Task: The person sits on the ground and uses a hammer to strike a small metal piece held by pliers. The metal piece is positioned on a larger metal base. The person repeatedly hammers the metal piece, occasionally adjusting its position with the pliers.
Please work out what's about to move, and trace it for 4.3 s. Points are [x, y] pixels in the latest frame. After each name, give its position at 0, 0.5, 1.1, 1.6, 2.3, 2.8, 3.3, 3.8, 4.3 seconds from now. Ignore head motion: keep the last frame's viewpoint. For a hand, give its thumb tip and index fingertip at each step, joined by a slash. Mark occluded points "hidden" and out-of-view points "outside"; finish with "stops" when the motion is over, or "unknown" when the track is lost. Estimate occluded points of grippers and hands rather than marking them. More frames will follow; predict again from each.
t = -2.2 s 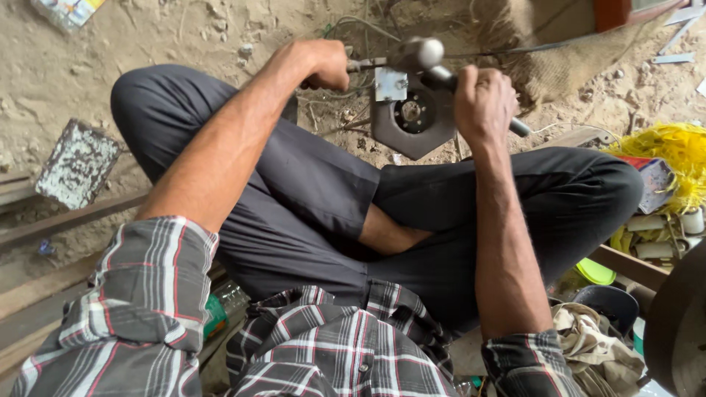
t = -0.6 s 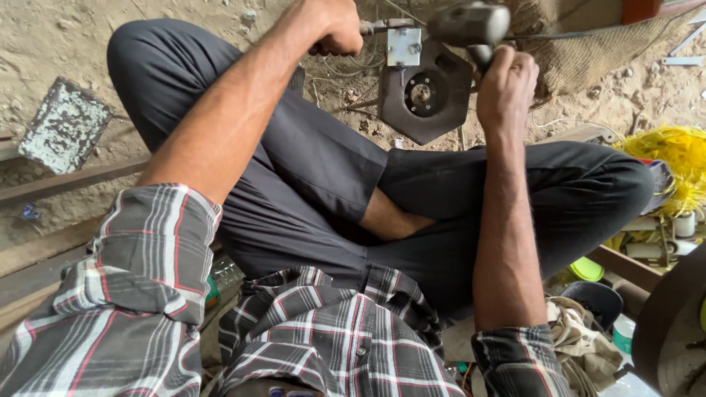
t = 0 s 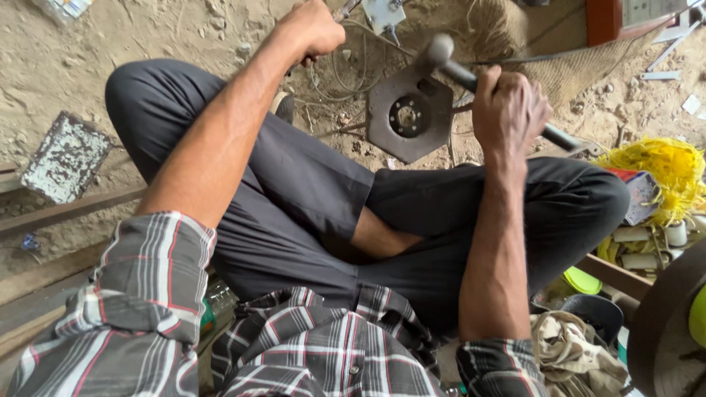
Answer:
ball-peen hammer with dark handle: [466, 77] [459, 121] [463, 129] [467, 137] [465, 135] [472, 79] [479, 102] [466, 135] [473, 138]
metal pliers with dark grips: [342, 13] [362, 35] [369, 55] [372, 52] [353, 10] [347, 9] [348, 2] [357, 5] [380, 19]
metal ring clamp with square plate and pin: [383, 13] [407, 22] [411, 26] [416, 14] outside outside outside outside [429, 7]
dark hexagonal metal base block: [409, 115] [409, 115] [418, 121] [421, 123] stops
left hand: [328, 38]/[324, 45] [371, 59]/[361, 69] [389, 80]/[384, 84] [397, 80]/[380, 74] [369, 36]/[370, 35] [365, 31]/[366, 33] [367, 26]/[368, 28] [381, 26]/[381, 35] [373, 50]/[366, 48]
right hand: [495, 66]/[493, 100] [458, 104]/[477, 91] [458, 104]/[464, 87] [469, 107]/[481, 103] [436, 130]/[475, 129] [483, 69]/[479, 98] [487, 76]/[493, 112] [464, 114]/[499, 120] [443, 115]/[474, 116]

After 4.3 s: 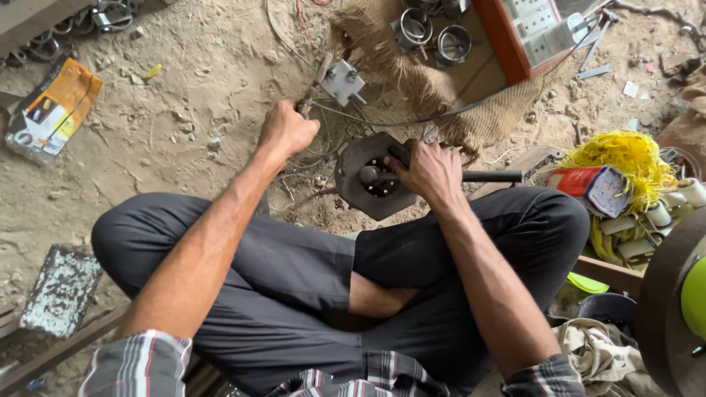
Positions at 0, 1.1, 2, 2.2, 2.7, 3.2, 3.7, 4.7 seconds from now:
ball-peen hammer with dark handle: [417, 175] [420, 170] [427, 167] [425, 165] [428, 151] [407, 142] [405, 140] [402, 152]
metal pliers with dark grips: [306, 103] [310, 120] [309, 121] [310, 118] [318, 144] [322, 147] stops
metal ring clamp with square plate and pin: [343, 83] [348, 109] [346, 121] [349, 113] [348, 152] [352, 156] stops
left hand: [307, 128]/[301, 128] [318, 140]/[306, 148] [298, 142]/[300, 140] [310, 143]/[301, 141] [303, 171]/[292, 176] [310, 167]/[302, 177] [313, 166]/[305, 171] [316, 163]/[307, 172]
right hand: [384, 164]/[412, 156] [382, 154]/[409, 151] [393, 158]/[417, 158] [400, 157]/[420, 165] [409, 131]/[425, 147] [411, 119]/[416, 138] [398, 122]/[404, 138] [399, 128]/[403, 151]

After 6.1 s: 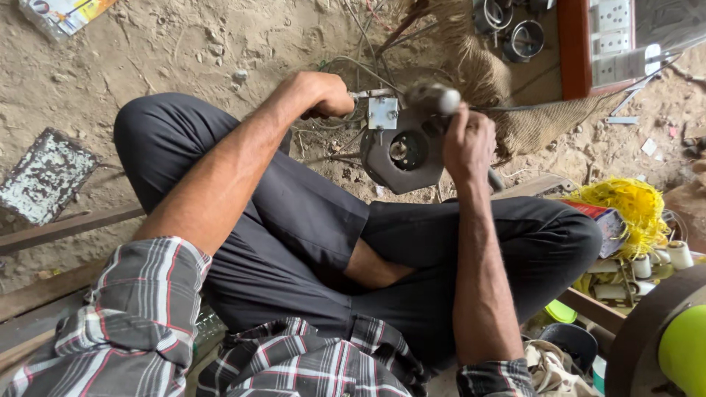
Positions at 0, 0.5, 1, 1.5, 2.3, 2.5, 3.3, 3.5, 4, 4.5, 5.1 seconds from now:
ball-peen hammer with dark handle: [455, 124] [476, 132] [471, 134] [451, 130] [460, 120] [446, 136] [434, 122] [460, 113] [456, 106] [451, 101] [450, 113]
metal pliers with dark grips: [359, 96] [378, 92] [372, 91] [370, 87] [372, 85] [372, 87] [372, 95] [370, 92] [372, 94] [372, 93] [369, 84]
metal ring clamp with square plate and pin: [383, 114] [402, 113] [399, 112] [393, 107] [397, 100] [398, 100] [397, 113] [396, 108] [396, 109] [397, 109] [392, 100]
left hand: [337, 106]/[327, 117] [360, 109]/[339, 113] [359, 107]/[336, 109] [358, 104]/[341, 110] [348, 100]/[341, 111] [354, 100]/[343, 112] [356, 106]/[345, 117] [347, 107]/[339, 119] [356, 104]/[342, 120] [352, 103]/[338, 118] [349, 96]/[338, 108]
right hand: [465, 108]/[457, 128] [482, 112]/[473, 135] [477, 111]/[469, 144] [465, 110]/[463, 136] [470, 103]/[463, 121] [449, 112]/[456, 133] [448, 110]/[450, 137] [476, 98]/[470, 109] [470, 89]/[447, 105] [459, 88]/[449, 108] [468, 97]/[462, 124]

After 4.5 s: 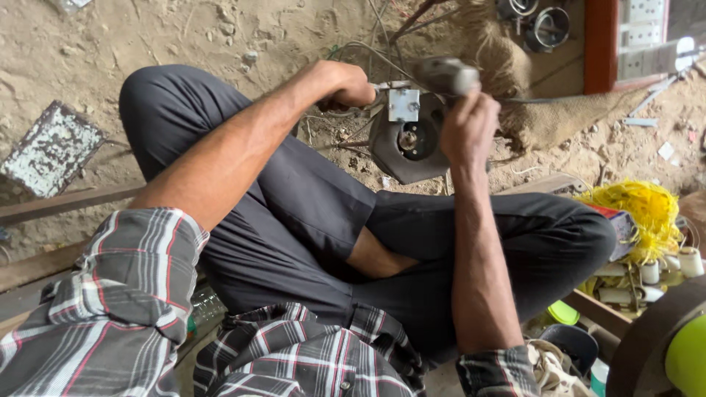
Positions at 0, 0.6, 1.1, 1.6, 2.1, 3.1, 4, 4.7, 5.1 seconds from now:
ball-peen hammer with dark handle: [459, 99] [458, 112] [448, 112] [443, 119] [447, 114] [472, 109] [450, 130] [440, 125] [444, 117]
metal pliers with dark grips: [379, 86] [376, 77] [372, 76] outside [334, 42] [365, 77] [373, 86] stops
metal ring clamp with square plate and pin: [404, 105] [399, 95] [395, 95] outside [382, 93] [391, 92] [398, 101] [399, 106] [403, 106]
left hand: [358, 96]/[343, 110] [356, 88]/[344, 100] [343, 87]/[334, 97] outside outside [345, 90]/[331, 100] [356, 94]/[342, 94] [370, 90]/[345, 100] [360, 91]/[345, 98]
right hand: [468, 86]/[457, 107] [477, 96]/[469, 124] [463, 103]/[461, 127] [459, 103]/[463, 123] [460, 101]/[462, 125] [491, 83]/[475, 110] [460, 111]/[461, 131] [452, 103]/[443, 134] [459, 99]/[454, 134]

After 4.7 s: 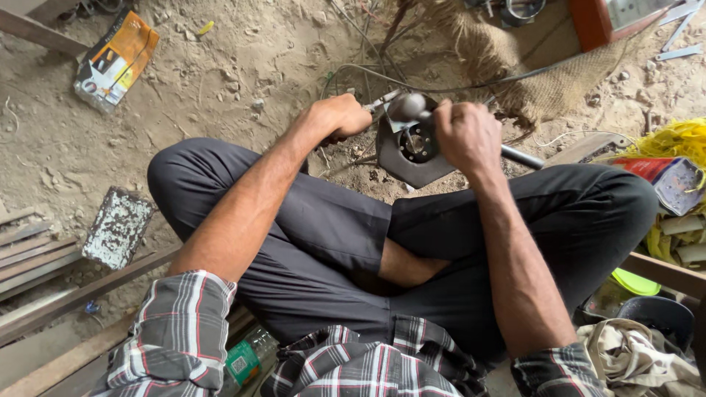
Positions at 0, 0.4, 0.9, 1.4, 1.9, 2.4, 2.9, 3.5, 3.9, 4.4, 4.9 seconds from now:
ball-peen hammer with dark handle: [443, 126] [445, 118] [450, 112] [449, 120] [452, 119] [442, 117] [451, 124] [449, 127] [439, 133] [437, 133] [433, 133]
metal pliers with dark grips: [373, 106] [374, 107] [356, 92] [363, 98] [365, 98] [332, 73] [288, 46] [323, 97] [230, 2] outside outside
metal ring clamp with square plate and pin: [399, 119] [403, 118] [386, 98] [389, 107] [392, 107] [365, 68] outside [337, 94] outside hidden hidden
left hand: [367, 113]/[348, 129] [358, 118]/[347, 128] [349, 103]/[332, 122] [347, 113]/[336, 119] [349, 116]/[335, 126] [324, 93]/[318, 105] [309, 59]/[305, 57] [315, 115]/[308, 105] [255, 25]/[244, 26] outside outside
right hand: [449, 103]/[449, 133] [454, 98]/[460, 131] [457, 91]/[455, 127] [450, 98]/[462, 129] [450, 99]/[460, 108] [444, 92]/[456, 110] [441, 103]/[460, 127] [441, 104]/[460, 117] [432, 107]/[447, 119] stops

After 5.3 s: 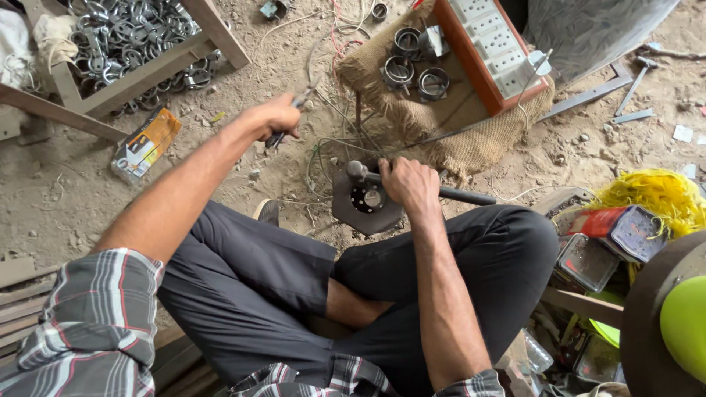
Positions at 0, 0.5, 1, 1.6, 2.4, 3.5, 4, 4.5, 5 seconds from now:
ball-peen hammer with dark handle: [390, 182] [390, 182] [389, 180] [389, 179] [391, 176] [414, 149] [410, 149] [408, 149] [416, 151]
metal pliers with dark grips: [293, 107] [356, 73] [367, 56] [387, 51] [341, 53] [313, 182] [306, 176] [307, 160] [311, 174]
metal ring clamp with square plate and pin: [397, 73] [397, 73] [397, 73] [397, 73] [390, 51] [357, 165] [338, 146] [334, 129] [340, 159]
left hand: [294, 123]/[294, 97] [328, 103]/[340, 57] [319, 46]/[369, 31] [349, 34]/[382, 26] [306, 70]/[317, 61] [294, 208]/[324, 196] [295, 206]/[312, 193] [287, 185]/[291, 174] [292, 188]/[295, 169]
right hand: [381, 159]/[397, 173] [381, 160]/[398, 176] [381, 158]/[397, 174] [381, 158]/[397, 174] [382, 154]/[399, 169] [420, 123]/[422, 140] [418, 122]/[422, 137] [418, 123]/[422, 145] [422, 126]/[423, 150]

